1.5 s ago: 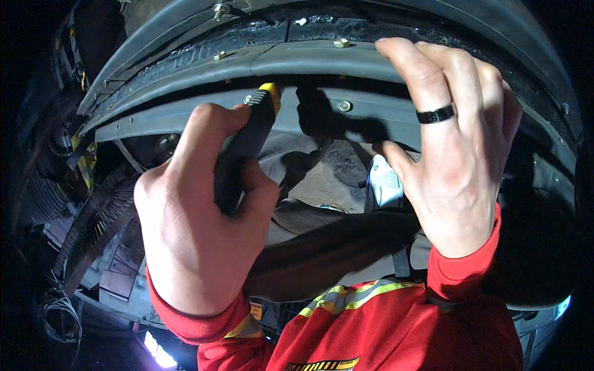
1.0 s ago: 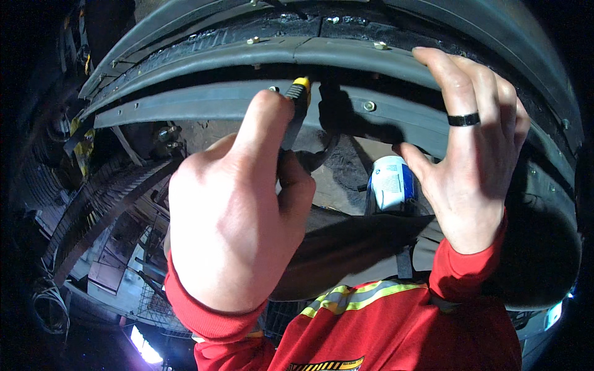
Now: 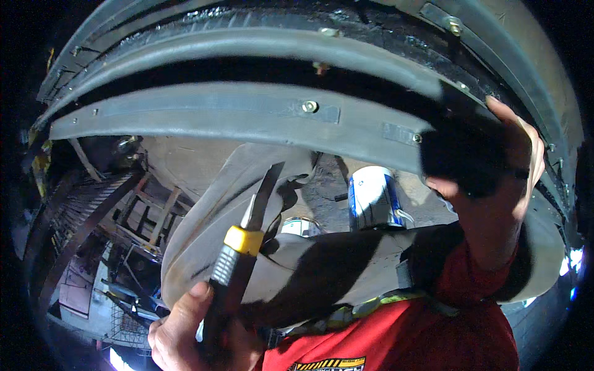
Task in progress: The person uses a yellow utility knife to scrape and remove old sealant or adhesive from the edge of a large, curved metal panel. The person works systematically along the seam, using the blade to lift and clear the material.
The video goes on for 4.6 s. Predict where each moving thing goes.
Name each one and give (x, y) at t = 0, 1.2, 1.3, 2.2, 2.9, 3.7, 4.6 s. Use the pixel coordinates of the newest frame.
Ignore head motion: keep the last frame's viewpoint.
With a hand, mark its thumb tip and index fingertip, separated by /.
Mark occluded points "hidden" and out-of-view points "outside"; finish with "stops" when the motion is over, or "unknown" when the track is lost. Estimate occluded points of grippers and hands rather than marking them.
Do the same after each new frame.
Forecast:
yellow and black utility knife: (232, 274) (281, 308) (279, 313) (223, 284) (200, 294) (325, 214) (361, 175)
left hand: (228, 301)/(189, 274) (262, 320)/(257, 310) (263, 331)/(253, 317) (230, 319)/(180, 286) (227, 344)/(147, 312) (265, 353)/(281, 193) (342, 280)/(346, 158)
right hand: (432, 175)/(493, 100) (416, 143)/(462, 121) (425, 139)/(481, 115) (452, 116)/(518, 57) (466, 106)/(493, 21) (491, 136)/(494, 32) (485, 122)/(493, 44)

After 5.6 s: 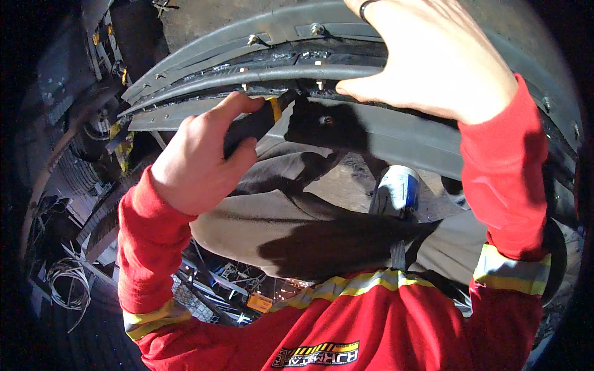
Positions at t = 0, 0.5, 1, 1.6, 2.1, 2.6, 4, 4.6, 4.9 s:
yellow and black utility knife: (252, 125) (261, 132) (258, 138) (256, 131) (248, 136) (245, 143) (241, 172) (235, 185) (246, 151)
left hand: (241, 144)/(255, 106) (260, 148)/(266, 111) (255, 156)/(261, 117) (253, 149)/(259, 111) (246, 155)/(252, 114) (244, 162)/(248, 122) (233, 199)/(244, 150) (230, 204)/(232, 168) (240, 166)/(247, 130)
right hand: (366, 68)/(385, 7) (357, 70)/(387, 23) (357, 74)/(389, 27) (358, 72)/(393, 31) (356, 76)/(392, 33) (357, 71)/(389, 29) (352, 65)/(384, 15) (350, 68)/(373, 1) (356, 62)/(381, 10)

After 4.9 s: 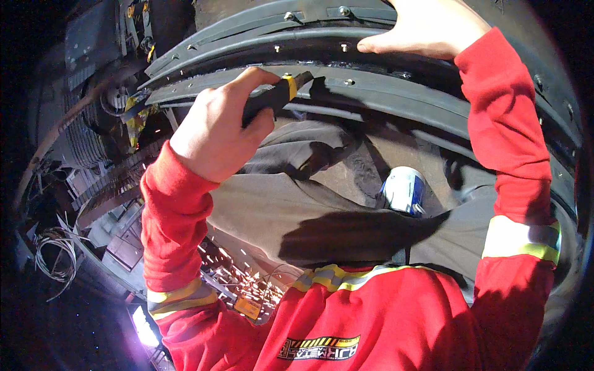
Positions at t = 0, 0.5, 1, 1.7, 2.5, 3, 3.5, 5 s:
yellow and black utility knife: (268, 101) (267, 104) (272, 106) (287, 74) (266, 111) (289, 131) (306, 120) (202, 183)
left hand: (261, 113)/(273, 82) (261, 118)/(271, 88) (267, 123)/(274, 91) (281, 87)/(286, 60) (256, 130)/(265, 95) (290, 156)/(278, 116) (319, 145)/(291, 113) (228, 190)/(207, 174)
right hand: (373, 39)/(396, 3) (371, 37)/(396, 5) (371, 45)/(397, 5) (372, 36)/(402, 10) (369, 40)/(398, 8) (367, 39)/outside (373, 31)/outside (395, 62)/(349, 25)

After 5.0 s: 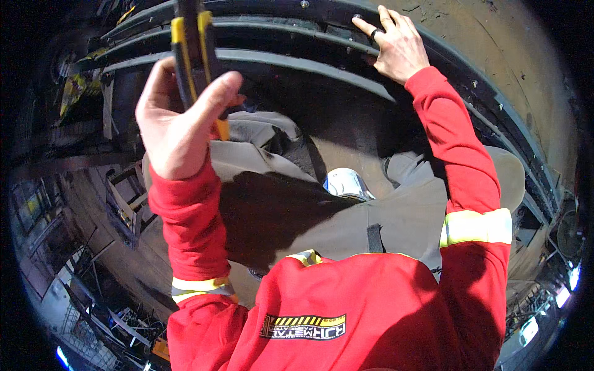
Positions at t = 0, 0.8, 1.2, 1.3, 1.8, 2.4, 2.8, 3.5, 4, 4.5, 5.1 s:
yellow and black utility knife: (197, 63) (300, 34) (302, 27) (299, 27) (302, 27) (154, 50) (158, 76) (246, 18) outside outside outside
left hand: (232, 78)/(206, 59) (290, 38)/(301, 23) (301, 35)/(307, 22) (299, 35)/(304, 22) (303, 37)/(305, 21) (172, 54)/(169, 30) (126, 107)/(115, 80) (219, 31)/outside outside outside outside
right hand: (374, 51)/(357, 14) (368, 37)/(362, 7) (370, 36)/(366, 9) (369, 36)/(365, 9) (369, 37)/(366, 10) (377, 28)/(389, 3) (359, 26)/(376, 4) (356, 22)/(370, 13) (353, 21)/(365, 18) (355, 20)/(366, 20) (366, 25)/(374, 25)

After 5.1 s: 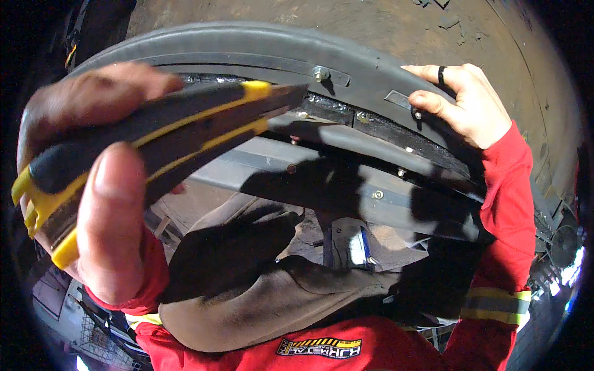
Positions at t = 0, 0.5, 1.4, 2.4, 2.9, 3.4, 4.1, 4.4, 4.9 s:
yellow and black utility knife: (162, 141) (277, 99) (335, 85) (352, 35) (371, 35) (439, 69) (435, 61) (436, 47) (418, 16)
left hand: (101, 164)/(107, 84) (306, 97)/(296, 64) (349, 82)/(349, 51) (378, 37)/(371, 14) (387, 5)/outside outside outside outside unknown
right hand: (407, 99)/(411, 78) (394, 94)/(402, 63) (408, 80)/(435, 87) (414, 80)/(433, 84) (418, 81)/(429, 79) (414, 86)/(437, 88) (419, 86)/(439, 88) (423, 88)/(436, 87) (386, 87)/(410, 70)

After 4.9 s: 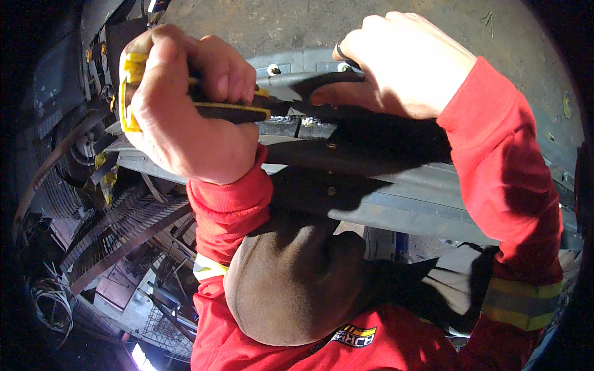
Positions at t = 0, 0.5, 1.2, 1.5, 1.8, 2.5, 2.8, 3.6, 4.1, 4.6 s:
yellow and black utility knife: (202, 99) (204, 82) (117, 52) (89, 98) (206, 111) (218, 103) (208, 89) (73, 35) (68, 233) (148, 296)
left hand: (135, 58)/(195, 31) (143, 30)/(197, 13) (59, 64)/(97, 39) unknown
right hand: (324, 98)/(366, 61) (321, 96)/(362, 56) (320, 100)/(360, 64) (325, 100)/(363, 70) (325, 99)/(369, 62) (325, 100)/(367, 63) (323, 96)/(363, 61) (334, 98)/(372, 64) (324, 92)/(334, 48) (282, 13)/(300, 17)

